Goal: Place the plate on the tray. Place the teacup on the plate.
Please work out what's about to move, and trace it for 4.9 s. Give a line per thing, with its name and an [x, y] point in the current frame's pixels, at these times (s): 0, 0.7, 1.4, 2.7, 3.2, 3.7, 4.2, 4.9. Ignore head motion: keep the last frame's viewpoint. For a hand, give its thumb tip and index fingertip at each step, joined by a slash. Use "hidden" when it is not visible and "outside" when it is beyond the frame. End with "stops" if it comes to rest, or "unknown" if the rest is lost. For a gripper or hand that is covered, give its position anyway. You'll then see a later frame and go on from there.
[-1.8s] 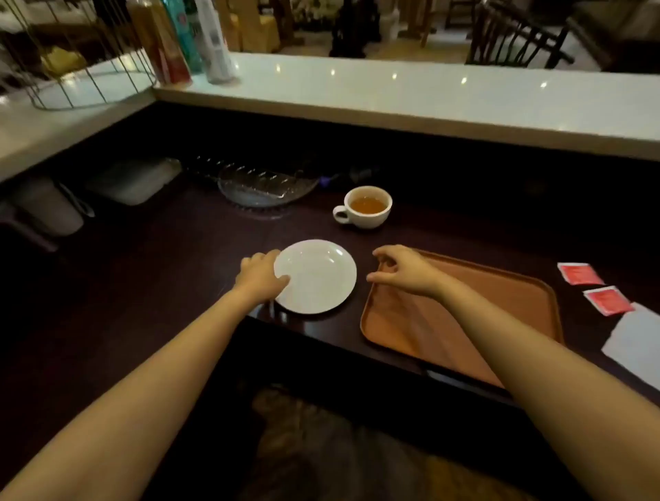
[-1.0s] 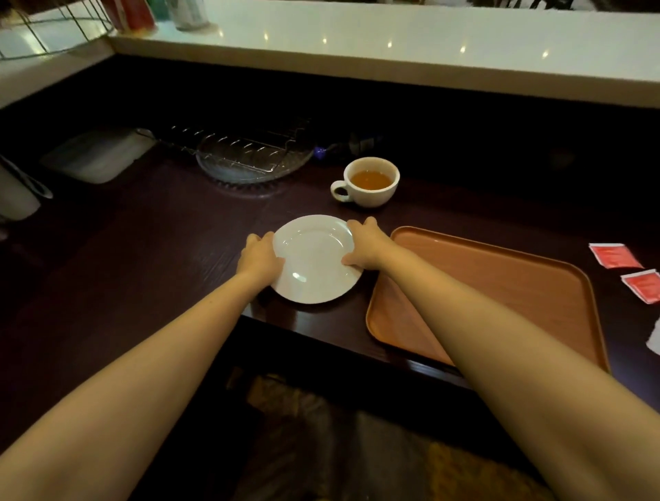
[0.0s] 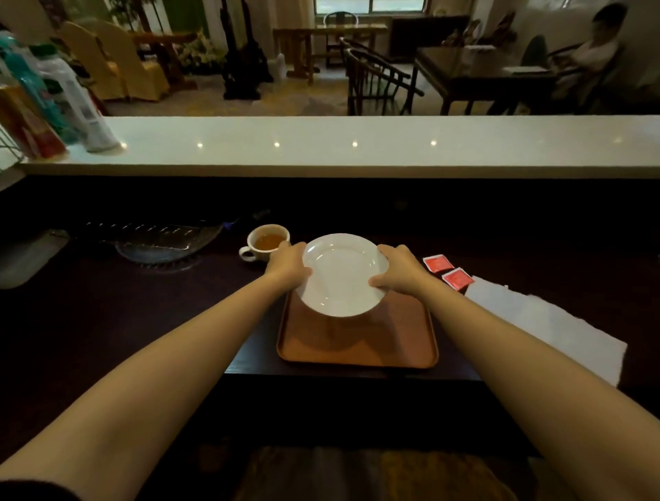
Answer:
white plate: [341, 275] [333, 321] [331, 320] [331, 326] stops
white teacup with tea: [268, 243] [268, 243] [268, 243] [274, 244] [297, 249] [327, 292] [332, 308] [335, 310]
left hand: [310, 269]/[304, 254] [306, 314]/[303, 295] [305, 310]/[295, 297] [271, 265]/[259, 239] [294, 273]/[279, 241] [325, 319]/[308, 280] [331, 335]/[311, 294] [402, 254]/[392, 231]
right hand: [369, 281]/[376, 253] [361, 329]/[363, 300] [357, 320]/[364, 297] [275, 263]/[290, 236] [299, 271]/[314, 239] [330, 318]/[345, 278] [336, 335]/[349, 291] [421, 290]/[430, 257]

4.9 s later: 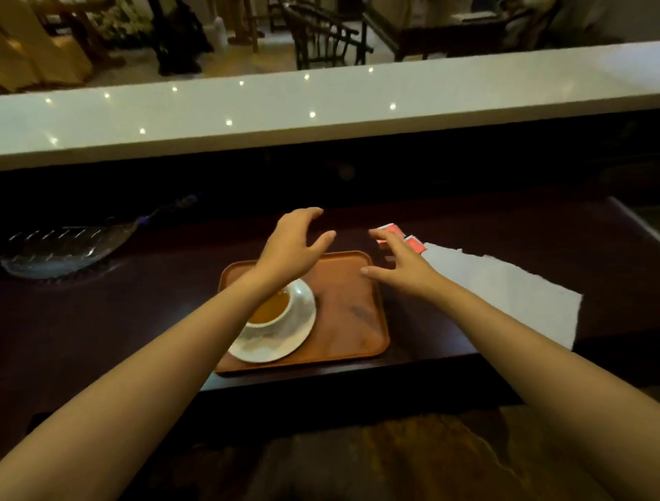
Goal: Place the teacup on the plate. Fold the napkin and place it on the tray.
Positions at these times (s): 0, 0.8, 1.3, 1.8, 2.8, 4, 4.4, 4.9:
white paper napkin: [531, 302] [531, 302] [508, 298] [506, 292] [485, 294] [363, 299] [349, 291] [340, 290]
left hand: [332, 231]/[320, 205] [537, 317]/[522, 289] [545, 346]/[534, 307] [508, 296]/[507, 303] [502, 325]/[499, 302] [353, 315]/[350, 310] [343, 314]/[337, 303] [373, 296]/[362, 279]
right hand: [359, 270]/[368, 230] [547, 349]/[544, 297] [566, 341]/[547, 321] [545, 303]/[540, 293] [542, 318]/[529, 300] [366, 267]/[369, 269] [346, 261]/[347, 257] [391, 263]/[394, 245]

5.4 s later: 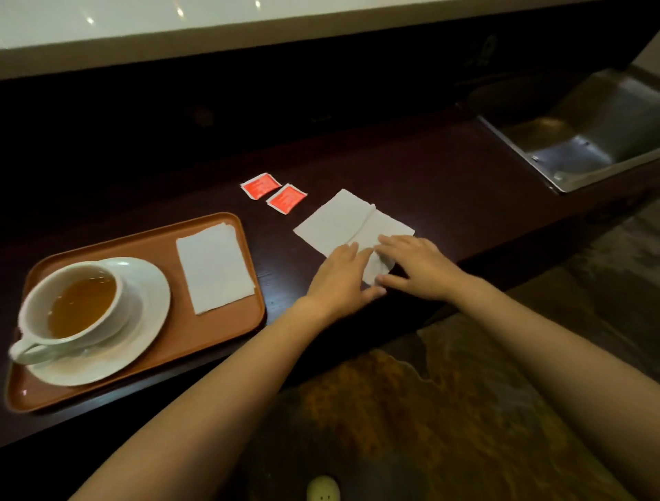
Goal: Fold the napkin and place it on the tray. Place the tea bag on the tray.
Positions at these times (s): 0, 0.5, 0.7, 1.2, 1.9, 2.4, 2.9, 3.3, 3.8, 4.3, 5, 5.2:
white paper napkin: [354, 231] [366, 259] [364, 259] [364, 244] [352, 244] [342, 247] [263, 253] [209, 262] stops
left hand: [384, 287]/[370, 249] [375, 292]/[369, 283] [365, 319]/[369, 277] [341, 256]/[342, 247] [356, 285]/[352, 250] [351, 266]/[351, 245] [248, 264]/[251, 253] [200, 287]/[190, 262] [211, 286]/[184, 259] [285, 215]/[264, 188] [291, 209]/[279, 187] [278, 191]/[267, 168]
right hand: [377, 280]/[375, 247] [401, 294]/[388, 271] [405, 288]/[393, 276] [385, 242]/[381, 233] [377, 282]/[370, 253] [375, 246]/[370, 244] [280, 213]/[281, 214] [212, 219]/[213, 224] [206, 215]/[208, 210] [298, 211]/[293, 171] [294, 209]/[287, 190] [282, 191]/[274, 172]

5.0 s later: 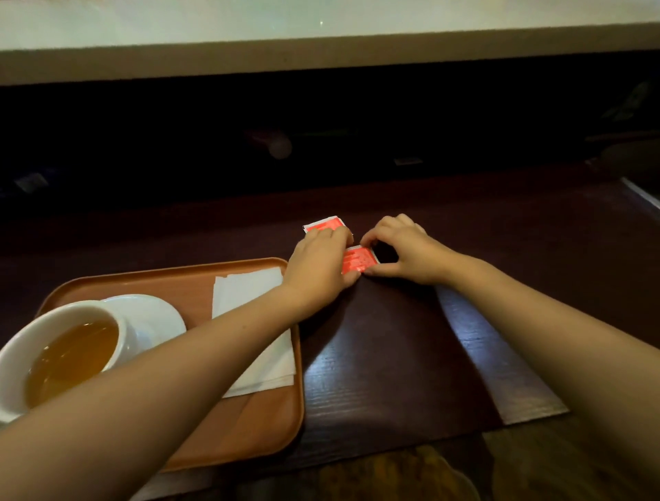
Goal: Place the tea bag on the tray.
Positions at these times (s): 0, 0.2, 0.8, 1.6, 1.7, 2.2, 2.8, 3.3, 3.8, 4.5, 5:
white paper napkin: [254, 333] [254, 333] [254, 333] [254, 333] [254, 333] [254, 333] [254, 333] [254, 333] [254, 311] [250, 317] [250, 317]
pair of red tea bags: [351, 251] [345, 233] [333, 230] [308, 240] [287, 262] [237, 345] [247, 411] [246, 418] [246, 418] [229, 425] [222, 433]
left hand: [360, 267]/[350, 237] [348, 242]/[339, 211] [337, 241]/[321, 222] [308, 236]/[305, 197] [292, 285]/[297, 210] [245, 374]/[255, 304] [249, 436]/[251, 363] [171, 359]/[171, 305] [250, 354]/[248, 308] [214, 435]/[224, 379] [225, 426]/[227, 372]
right hand: [363, 267]/[358, 241] [352, 243]/[347, 217] [336, 235]/[333, 211] [317, 239]/[311, 224] [301, 256]/[290, 245] [229, 385]/[226, 306] [243, 440]/[240, 376] [282, 326]/[277, 295] [258, 342]/[256, 302] [271, 404]/[264, 373] [263, 403]/[255, 374]

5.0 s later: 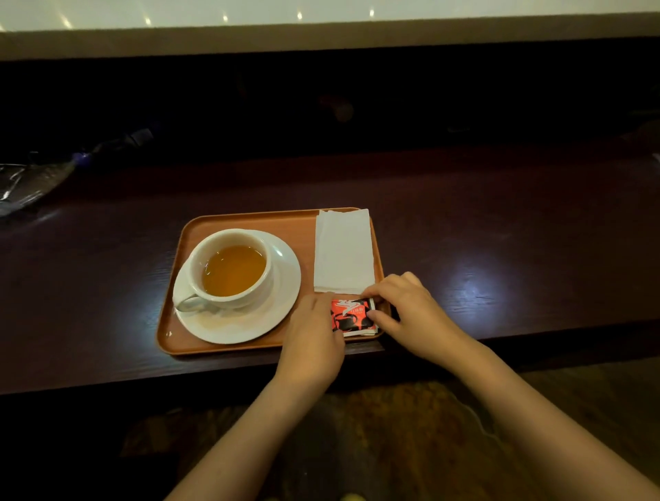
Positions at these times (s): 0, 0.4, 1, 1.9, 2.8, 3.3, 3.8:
white teacup with tea: [231, 270] [231, 270] [229, 269] [231, 267] [234, 255] stops
left hand: [340, 320]/[336, 286] [331, 312]/[328, 275] [193, 311]/[170, 276] [184, 312]/[183, 271] [183, 298]/[174, 263] [188, 303]/[185, 270] [187, 306]/[187, 274]
right hand: [366, 307]/[356, 289] [364, 295]/[356, 272] [271, 283]/[260, 249] [271, 314]/[285, 278] [291, 284]/[302, 267] [314, 280]/[324, 265] [313, 283]/[322, 270]

